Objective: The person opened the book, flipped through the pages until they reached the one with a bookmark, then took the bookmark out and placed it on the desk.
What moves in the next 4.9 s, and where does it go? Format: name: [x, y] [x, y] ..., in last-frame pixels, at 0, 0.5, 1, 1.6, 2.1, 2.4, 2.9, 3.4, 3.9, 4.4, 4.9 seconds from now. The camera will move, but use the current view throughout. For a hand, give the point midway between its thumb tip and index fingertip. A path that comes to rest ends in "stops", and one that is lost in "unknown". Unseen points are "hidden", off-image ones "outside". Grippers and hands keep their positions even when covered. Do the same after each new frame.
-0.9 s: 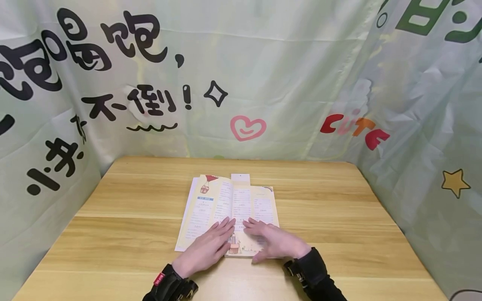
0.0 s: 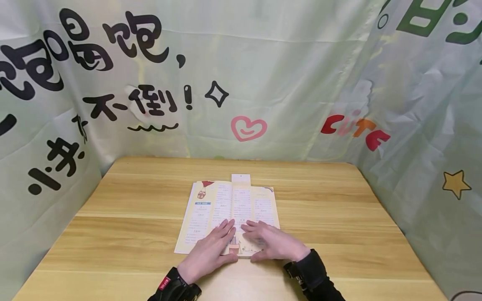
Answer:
right hand: [250, 251] [250, 250] [250, 249] [252, 245] [254, 234] [257, 226] [261, 216] [258, 213] [253, 212] [249, 213] [244, 216]

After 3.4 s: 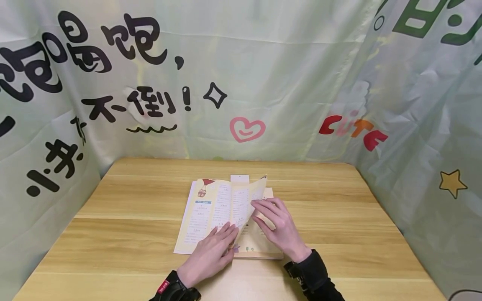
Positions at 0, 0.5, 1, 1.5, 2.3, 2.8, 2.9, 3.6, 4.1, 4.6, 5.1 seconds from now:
left hand: [241, 240] [240, 235] [237, 223] [223, 213] [212, 207] [215, 212] [219, 215] [233, 237] [238, 243] [240, 250] [242, 250]
right hand: [257, 213] [251, 213] [247, 213] [243, 216] [238, 224] [236, 229] [237, 229] [253, 244] [255, 246] stops

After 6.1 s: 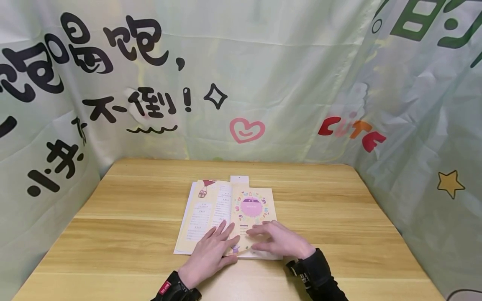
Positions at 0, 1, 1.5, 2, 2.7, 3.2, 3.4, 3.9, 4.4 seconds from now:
right hand: [253, 243] [258, 231] [262, 224] [262, 215] [255, 213] [247, 214] [245, 217] [241, 223] [236, 231]

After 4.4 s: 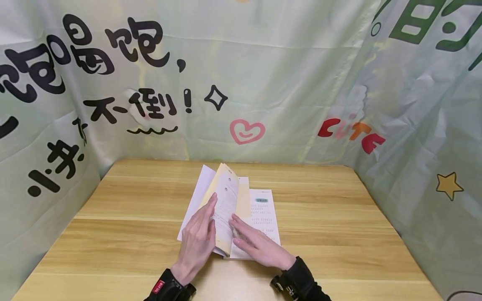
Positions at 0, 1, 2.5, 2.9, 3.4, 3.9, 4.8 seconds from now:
left hand: [216, 212] [217, 217] [225, 229] unknown
right hand: [236, 232] [233, 242] [245, 220] [250, 215] [251, 208] [250, 203] [254, 198]

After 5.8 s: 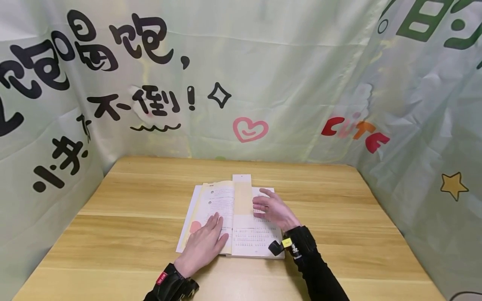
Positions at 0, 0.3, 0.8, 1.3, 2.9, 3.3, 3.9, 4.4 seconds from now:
beige and white paper bookmark: [242, 200] [242, 200] [242, 200] [243, 199] [269, 202] [285, 201] [294, 203] [294, 205]
right hand: [262, 195] [258, 198] [253, 203] [254, 203] [281, 208] [297, 206] [306, 208] [306, 210]

